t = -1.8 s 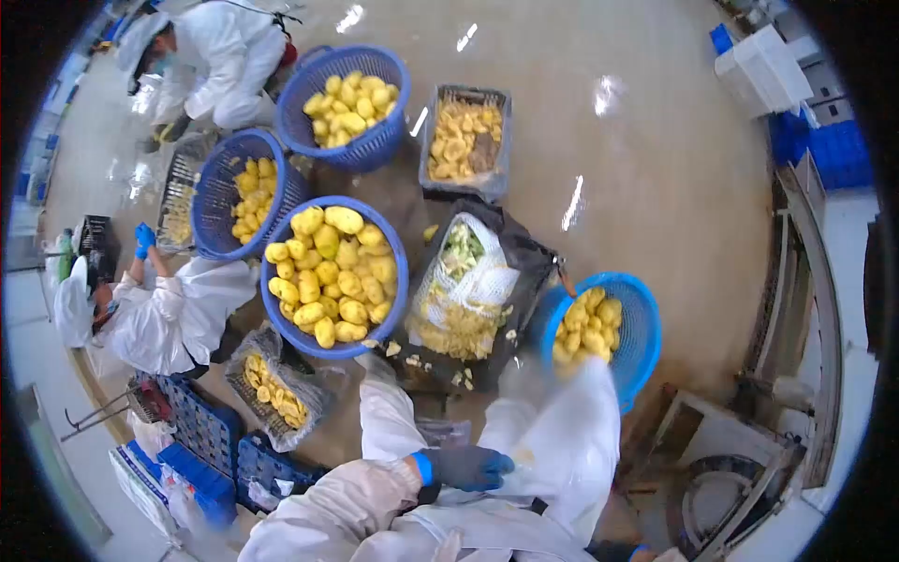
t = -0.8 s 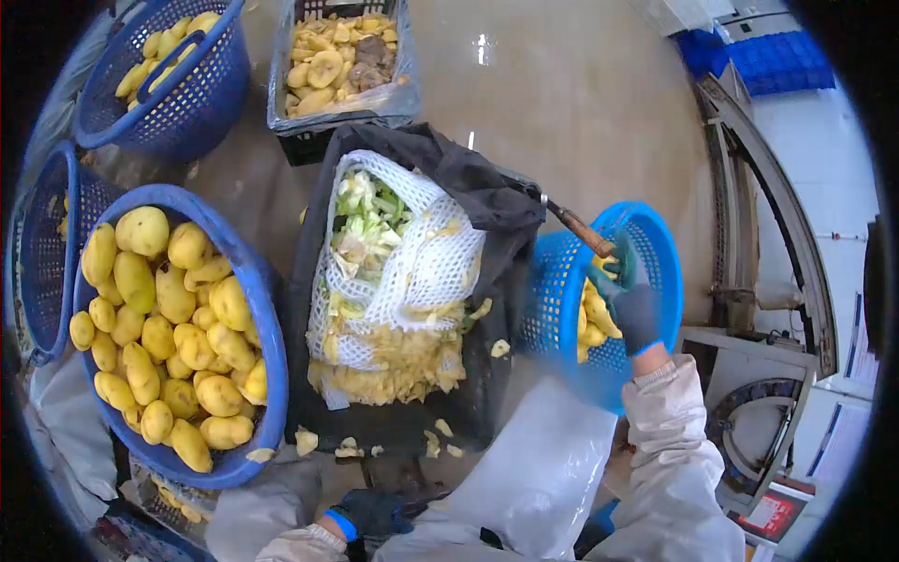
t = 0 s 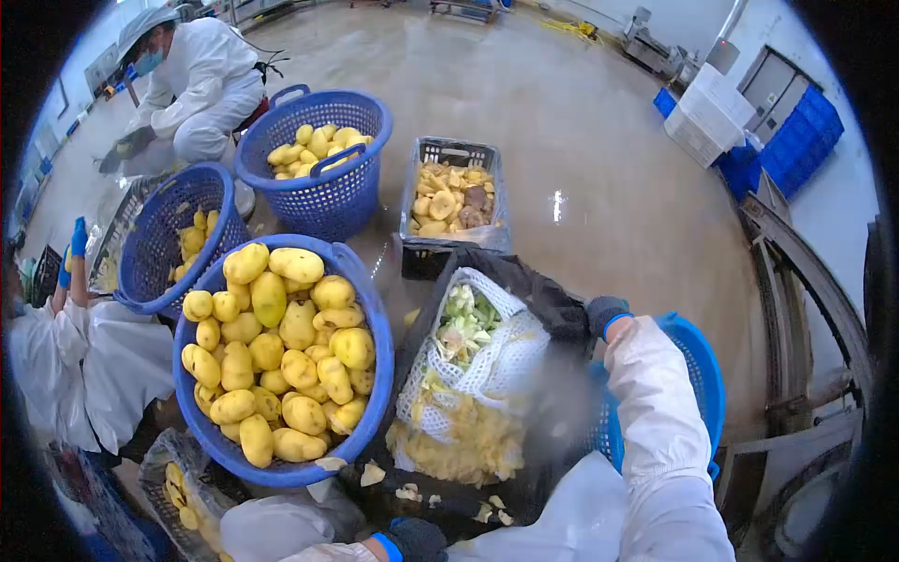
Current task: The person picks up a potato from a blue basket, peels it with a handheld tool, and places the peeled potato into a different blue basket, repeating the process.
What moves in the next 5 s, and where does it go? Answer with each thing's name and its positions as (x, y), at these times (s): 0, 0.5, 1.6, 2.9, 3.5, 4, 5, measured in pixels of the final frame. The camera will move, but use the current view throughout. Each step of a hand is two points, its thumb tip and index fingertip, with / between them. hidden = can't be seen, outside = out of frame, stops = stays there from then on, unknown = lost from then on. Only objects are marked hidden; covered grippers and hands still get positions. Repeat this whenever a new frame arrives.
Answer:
metal vegetable peeler: hidden (599, 318) (641, 392) (483, 531) (497, 504) (503, 531) (534, 500)
oval yellow potato: (256, 440) (256, 440) (256, 440) (256, 440) (255, 434) (277, 477) (441, 539)
left hand: (443, 557)/(430, 553) (447, 558)/(434, 551) outside/(426, 559) outside (274, 453)/(240, 430) (255, 496)/(279, 461) (447, 551)/(433, 521)
right hand: (590, 313)/(591, 312) (600, 318)/(601, 299) (666, 379)/(667, 345) (527, 511)/(490, 505) (524, 489)/(508, 479) (520, 506)/(508, 497) (548, 478)/(530, 477)

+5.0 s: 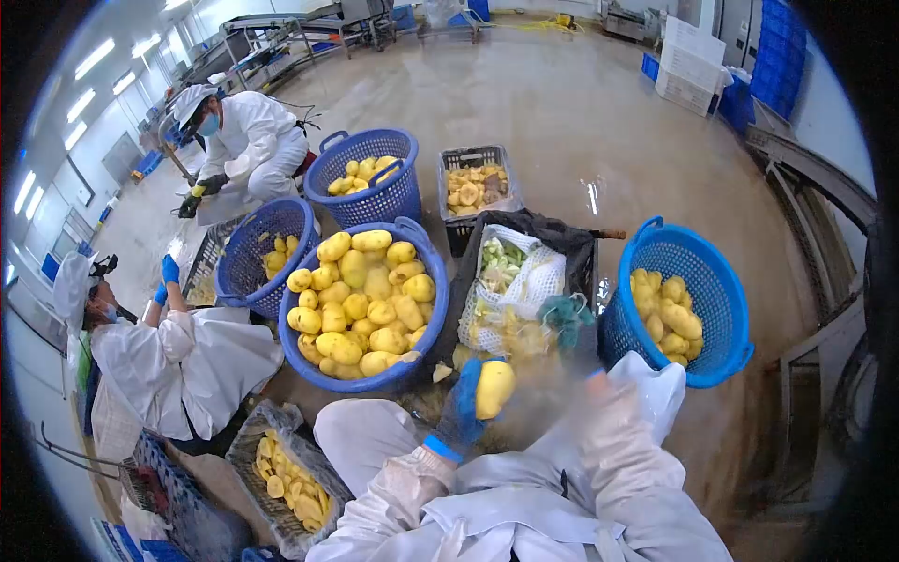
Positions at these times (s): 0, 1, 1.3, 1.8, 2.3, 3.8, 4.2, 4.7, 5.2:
metal vegetable peeler: (552, 332) (514, 368) (527, 357) (512, 372) (528, 360) (549, 349) (539, 357) (535, 360) (557, 353)
left hand: (499, 402)/(482, 362) (497, 373)/(510, 366) (501, 381)/(500, 363) (519, 394)/(505, 368) (485, 365)/(505, 364) (520, 399)/(510, 361) (521, 409)/(508, 366) (486, 381)/(511, 374) (502, 381)/(514, 367)
right hand: (555, 308)/(542, 310) (538, 341)/(520, 342) (541, 341)/(526, 342) (535, 345)/(522, 350) (553, 345)/(540, 341) (562, 306)/(546, 312) (555, 330)/(540, 336) (561, 334)/(542, 341) (571, 333)/(550, 333)

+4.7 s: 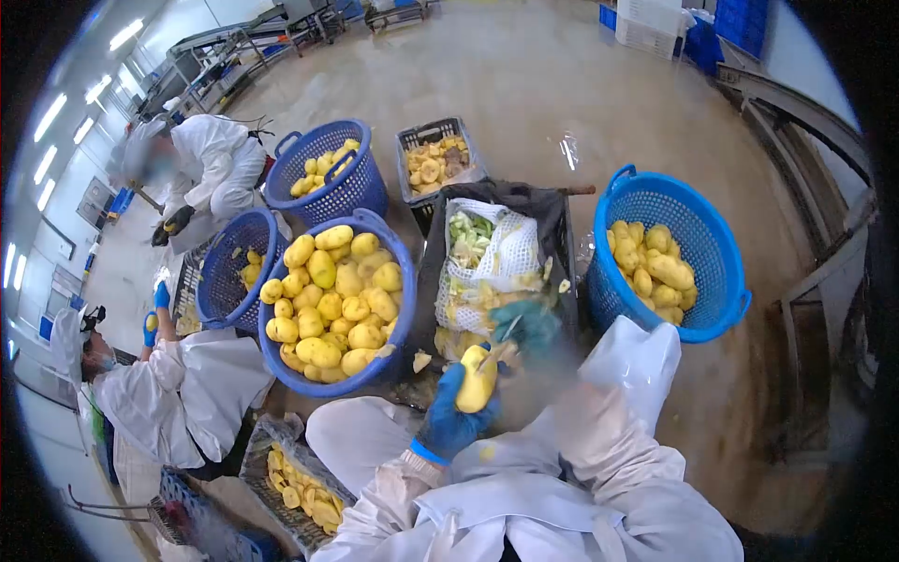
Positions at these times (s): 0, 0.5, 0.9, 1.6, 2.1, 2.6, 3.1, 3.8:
metal vegetable peeler: (500, 344) (526, 331) (497, 352) (493, 350) (505, 349) (498, 351) (515, 331) (497, 343)
left hand: (454, 371)/(482, 359) (467, 372)/(480, 353) (460, 360)/(489, 353) (500, 405)/(473, 351) (500, 401)/(455, 345) (489, 396)/(443, 346) (482, 400)/(434, 349) (452, 363)/(488, 363)

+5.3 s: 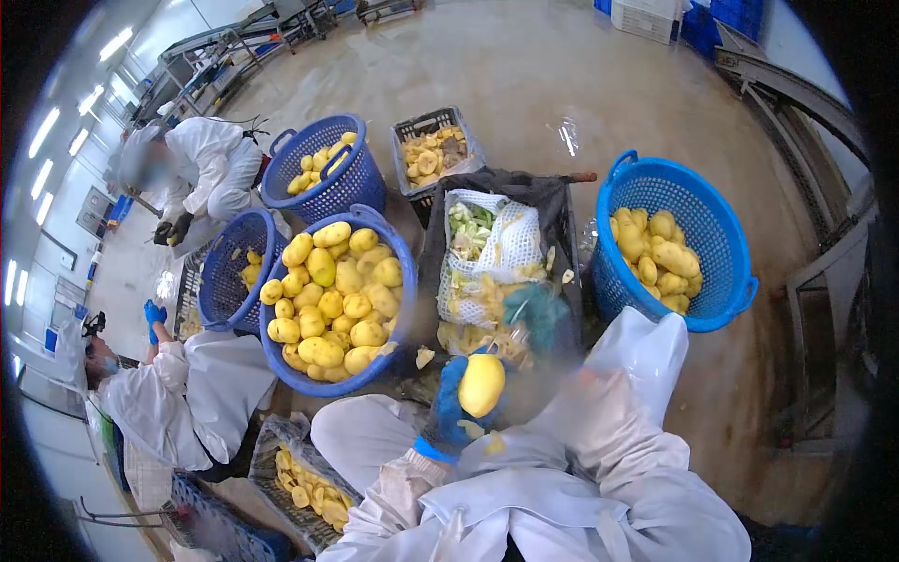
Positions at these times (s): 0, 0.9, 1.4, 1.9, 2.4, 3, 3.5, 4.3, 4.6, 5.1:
metal vegetable peeler: (514, 337) (494, 368) (536, 332) (512, 342) (511, 340) (535, 326) (491, 375) (520, 336) (531, 327) (559, 322)
oval yellow potato: (480, 385) (485, 368) (478, 371) (485, 369) (487, 372) (486, 383) (485, 388) (491, 387) (483, 387) (436, 355)
left hand: (476, 377)/(485, 352) (466, 351)/(487, 342) (474, 355)/(481, 347) (480, 369)/(488, 360) (465, 354)/(495, 356) (474, 364)/(490, 355) (484, 383)/(494, 361) (503, 405)/(473, 350) (496, 399)/(466, 345) (441, 346)/(447, 335)
right hand: (528, 297)/(511, 306) (512, 332)/(499, 330) (558, 296)/(539, 302) (533, 311)/(516, 317) (528, 310)/(517, 309) (544, 289)/(527, 297) (508, 332)/(494, 331) (544, 293)/(519, 302) (556, 295)/(534, 301) (581, 281)/(570, 283)

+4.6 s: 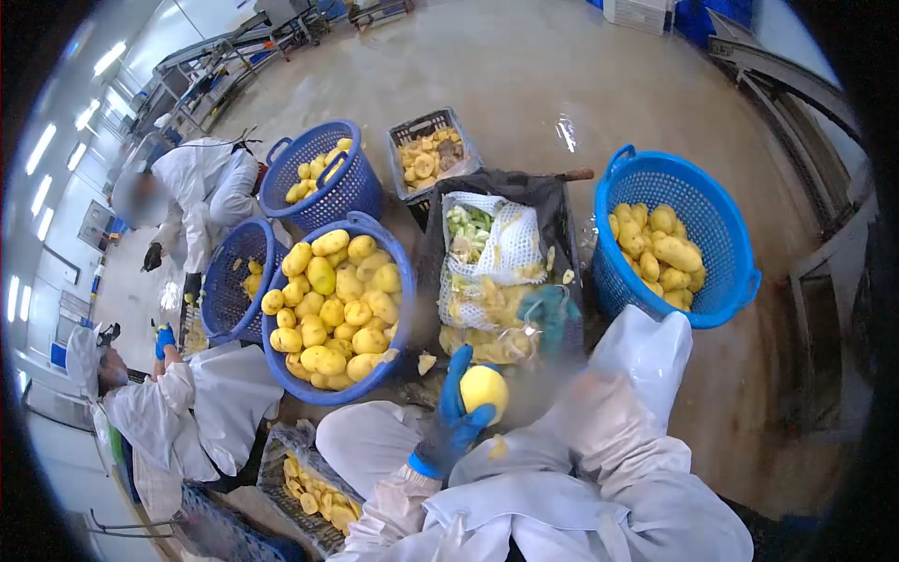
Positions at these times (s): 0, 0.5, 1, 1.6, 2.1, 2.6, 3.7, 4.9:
metal vegetable peeler: (531, 330) (559, 325) (543, 338) (532, 346) (441, 373) (473, 365) (511, 341) (510, 341)
oval yellow potato: (483, 393) (437, 361) (268, 161) hidden hidden hidden hidden hidden
long yellow potato: (323, 361) (323, 361) (323, 361) (313, 343) (457, 378) (480, 391) (471, 390) (485, 392)
left hand: (496, 406)/(465, 351) (442, 352)/(448, 340) (280, 288)/(274, 277) (329, 353)/(315, 331) (435, 365)/(456, 344) (496, 404)/(471, 368) (491, 409)/(464, 367) (461, 378)/(493, 370)
right hand: (555, 297)/(532, 305) (579, 282)/(569, 285) (553, 282)/(539, 282) (538, 289)/(525, 298) (435, 340)/(424, 328) (470, 325)/(464, 333) (514, 308)/(500, 307) (522, 310)/(509, 308)

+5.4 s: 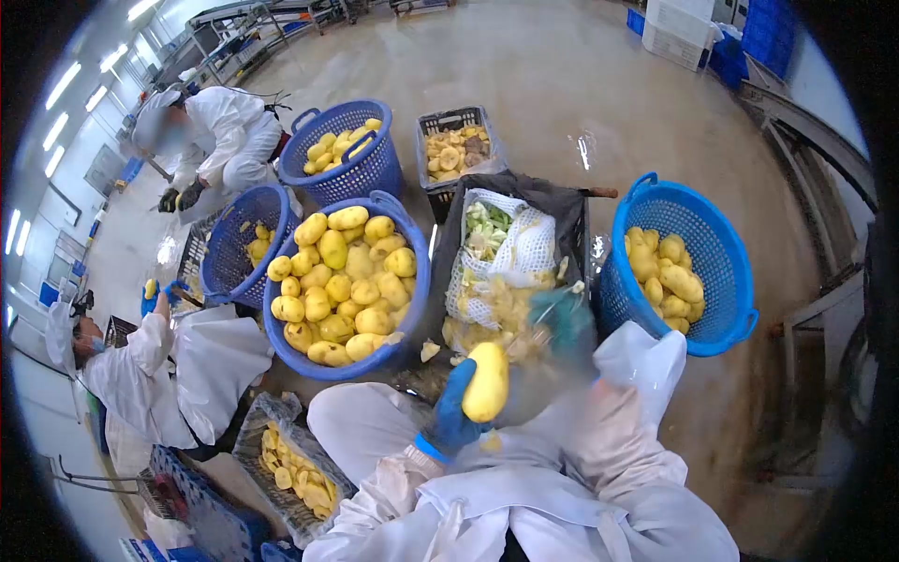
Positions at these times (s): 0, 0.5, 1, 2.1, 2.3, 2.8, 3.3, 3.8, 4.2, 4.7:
metal vegetable peeler: (538, 334) (522, 346) (506, 354) (531, 334) (539, 335) (525, 328) (518, 341) (541, 346) (540, 316) (489, 377)
long yellow potato: (486, 381) (479, 367) (479, 362) (487, 383) (489, 387) (496, 390) (491, 378) (473, 380) (478, 389) (486, 388)
left hand: (467, 366)/(495, 360) (461, 353)/(477, 346) (505, 377)/(478, 351) (469, 365)/(496, 365) (468, 372)/(488, 366) (492, 381)/(500, 362) (504, 401)/(477, 344) (472, 378)/(476, 350) (476, 385)/(489, 359) (507, 392)/(487, 355)
right hand: (561, 301)/(539, 309) (542, 311)/(523, 312) (545, 322)/(525, 324) (549, 300)/(534, 304) (562, 295)/(545, 296) (550, 291)/(528, 302) (536, 302)/(521, 307) (556, 304)/(535, 305) (553, 289)/(542, 280) (511, 336)/(500, 336)

